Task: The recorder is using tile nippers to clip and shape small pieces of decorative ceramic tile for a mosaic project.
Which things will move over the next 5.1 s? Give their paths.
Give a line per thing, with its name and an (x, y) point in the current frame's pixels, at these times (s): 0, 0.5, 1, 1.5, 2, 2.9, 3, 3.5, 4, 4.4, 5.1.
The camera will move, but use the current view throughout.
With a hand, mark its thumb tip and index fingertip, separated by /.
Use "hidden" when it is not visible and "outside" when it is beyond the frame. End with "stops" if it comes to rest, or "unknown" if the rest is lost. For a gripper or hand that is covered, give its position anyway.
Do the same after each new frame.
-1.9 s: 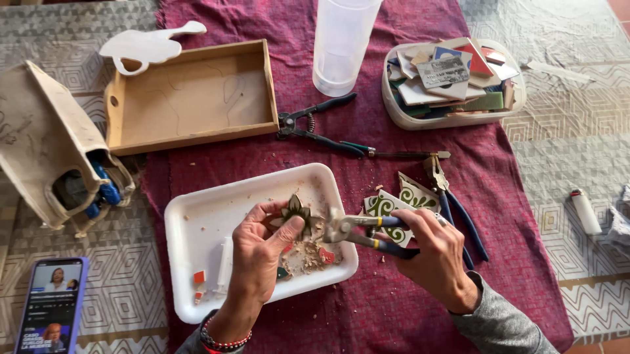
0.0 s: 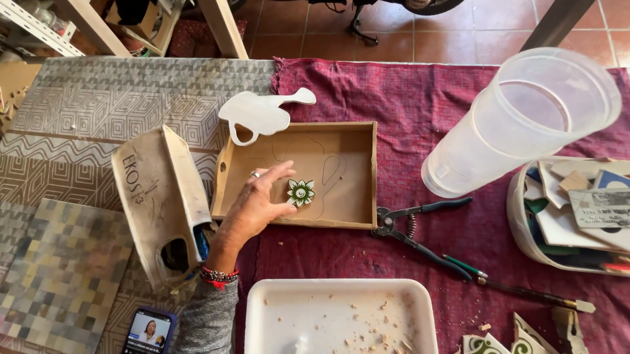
green and white flower-shaped tile: (300, 193) (299, 188) (303, 195) (307, 202) stops
green scroll-patterned tile piece: (484, 346) (484, 346) (484, 346) (484, 346) (484, 346) (484, 346) (484, 346) outside (487, 322) (487, 308) (496, 323)
left hand: (294, 214)/(294, 163) (295, 205)/(288, 160) (345, 180)/(344, 175) (338, 163)/(338, 163) (298, 214)/(298, 171) outside outside outside outside/(505, 323) outside/(487, 316) outside

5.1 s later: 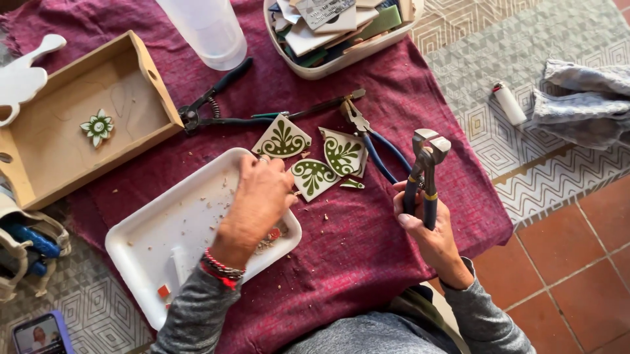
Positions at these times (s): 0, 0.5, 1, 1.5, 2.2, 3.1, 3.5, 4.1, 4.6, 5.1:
tile nippers with blue and yellow handles: (423, 177) (427, 176) (417, 178) (413, 179) (404, 183) (393, 188) (388, 187) (383, 198) (383, 166) (378, 159)
green scroll-patterned tile piece: (313, 178) (313, 178) (313, 178) (313, 178) (321, 179) (280, 161) (287, 163) (289, 162) (296, 164) (295, 168)
blue-handled pliers: (370, 138) (370, 138) (370, 138) (370, 138) (370, 138) (370, 138) (370, 138) (370, 138) (370, 130) (370, 125)
left hand: (294, 198)/(285, 188) (296, 205)/(295, 201) (278, 155)/(283, 146) (301, 173)/(291, 158) (310, 183)/(302, 166) (269, 145)/(284, 135) (280, 174)/(269, 144) (270, 167)/(276, 133) (275, 168)/(283, 139) (277, 170)/(283, 142)
right hand: (401, 217)/(397, 187) (403, 217)/(397, 186) (398, 217)/(393, 187) (393, 219)/(389, 189) (395, 220)/(390, 188) (385, 226)/(379, 196) (383, 219)/(376, 198) (375, 223)/(392, 192) (373, 194)/(395, 165) (377, 186)/(404, 153)

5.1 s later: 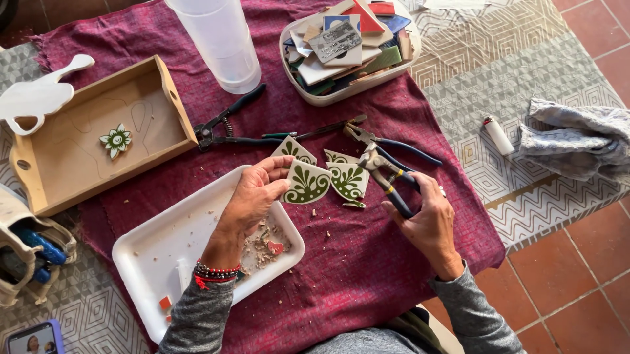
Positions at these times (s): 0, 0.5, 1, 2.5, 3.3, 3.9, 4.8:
tile nippers with blue and yellow handles: (387, 177) (405, 193) (403, 194) (417, 190) stops
green scroll-patterned tile piece: (306, 183) (316, 195) (309, 213) (315, 205) (316, 208) (322, 215) (328, 217)
pen-shaped glass cutter: (331, 128) (331, 128) (331, 128) (331, 128) (331, 128) (331, 128) (364, 150)
left hand: (289, 184)/(296, 159) (304, 185)/(309, 168) (300, 197)/(309, 192) (316, 225)/(309, 179) (316, 228)/(309, 181) (323, 236)/(315, 186) (306, 222)/(311, 185)
right hand: (382, 204)/(408, 174) (402, 226)/(431, 184) (388, 222)/(418, 187) (345, 224)/(341, 224) (352, 214)/(346, 215) (340, 156)/(337, 160) (348, 154)/(351, 148)

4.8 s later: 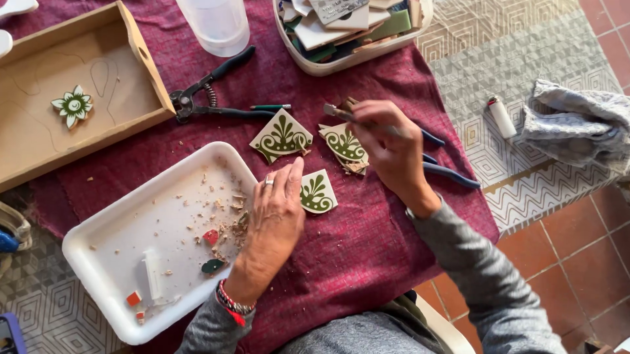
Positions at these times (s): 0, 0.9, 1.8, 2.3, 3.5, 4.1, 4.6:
pen-shaped glass cutter: (366, 121) (391, 182) (388, 186) (388, 185) (341, 183) (335, 185) (330, 186)
left hand: (291, 198)/(299, 158) (339, 218)/(297, 164) (341, 209)/(301, 165) (308, 212)/(302, 158) (322, 206)/(290, 165) stops
right hand: (347, 125)/(351, 119) (382, 174)/(383, 171) (399, 169)/(381, 169) (405, 164)/(382, 165) (365, 157)/(347, 186) (353, 163)/(342, 193) (342, 168)/(338, 195)

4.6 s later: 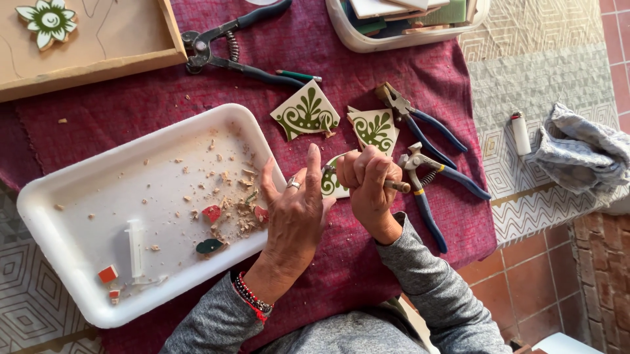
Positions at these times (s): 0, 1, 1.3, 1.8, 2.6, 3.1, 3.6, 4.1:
pen-shaped glass cutter: (367, 179) (372, 179) (365, 181) (366, 190) (370, 190) (371, 203) (370, 209) (370, 224)
left hand: (334, 198)/(316, 147) (335, 193)/(315, 148) (325, 190)/(311, 148) (320, 189)/(309, 149) (322, 191)/(307, 147) (319, 186)/(308, 147) (311, 183)/(306, 146) (303, 182)/(305, 148)
right hand: (385, 162)/(365, 189) (386, 153)/(368, 183) (380, 156)/(363, 188) (376, 162)/(360, 194) (390, 160)/(369, 193) (399, 175)/(373, 205) (397, 182)/(370, 210) (396, 201)/(366, 225)

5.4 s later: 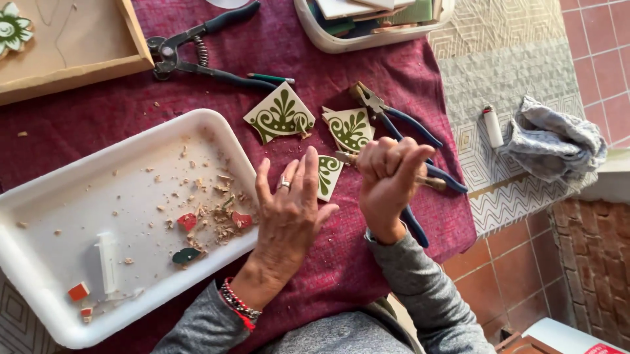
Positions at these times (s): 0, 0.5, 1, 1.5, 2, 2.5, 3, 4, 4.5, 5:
pen-shaped glass cutter: (390, 170) (372, 166) (367, 166) (365, 167) (360, 169) (356, 172) (354, 174) (356, 182) (357, 183) (362, 184)
left hand: (335, 204)/(312, 149) (332, 200)/(300, 148) (329, 200)/(297, 148) (330, 201)/(298, 146) (328, 200)/(298, 145) (325, 201)/(296, 145) (323, 197)/(295, 147) stops
right hand: (433, 150)/(395, 171) (405, 143)/(376, 170) (397, 142)/(372, 172) (391, 141)/(367, 172) (381, 143)/(358, 173) (372, 143)/(355, 176) (373, 144)/(354, 176) (379, 155)/(359, 184) (381, 154)/(361, 185) (384, 154)/(366, 187)

